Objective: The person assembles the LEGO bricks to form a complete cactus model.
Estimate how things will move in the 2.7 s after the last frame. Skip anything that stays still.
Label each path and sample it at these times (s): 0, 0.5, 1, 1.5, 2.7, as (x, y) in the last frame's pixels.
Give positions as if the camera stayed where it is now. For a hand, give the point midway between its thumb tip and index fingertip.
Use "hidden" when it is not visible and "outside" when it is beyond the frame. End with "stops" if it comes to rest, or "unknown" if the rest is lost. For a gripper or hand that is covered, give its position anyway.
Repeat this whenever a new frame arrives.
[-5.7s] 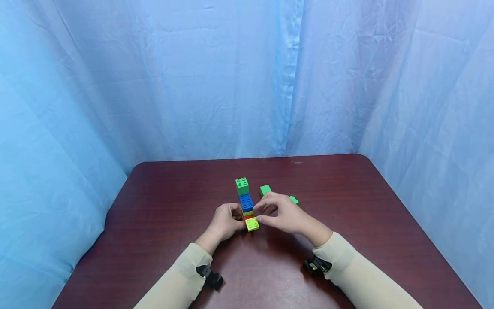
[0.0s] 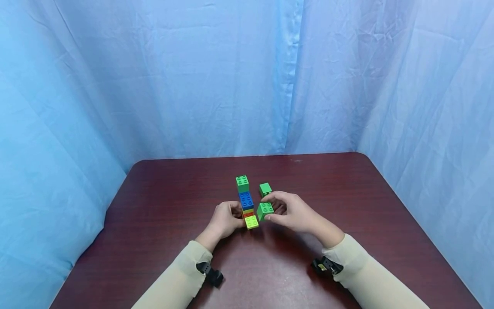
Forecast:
green square LEGO brick: (265, 210) (257, 219) (253, 222) stops
right hand: (266, 209) (259, 218) (254, 221) (254, 222) (269, 213)

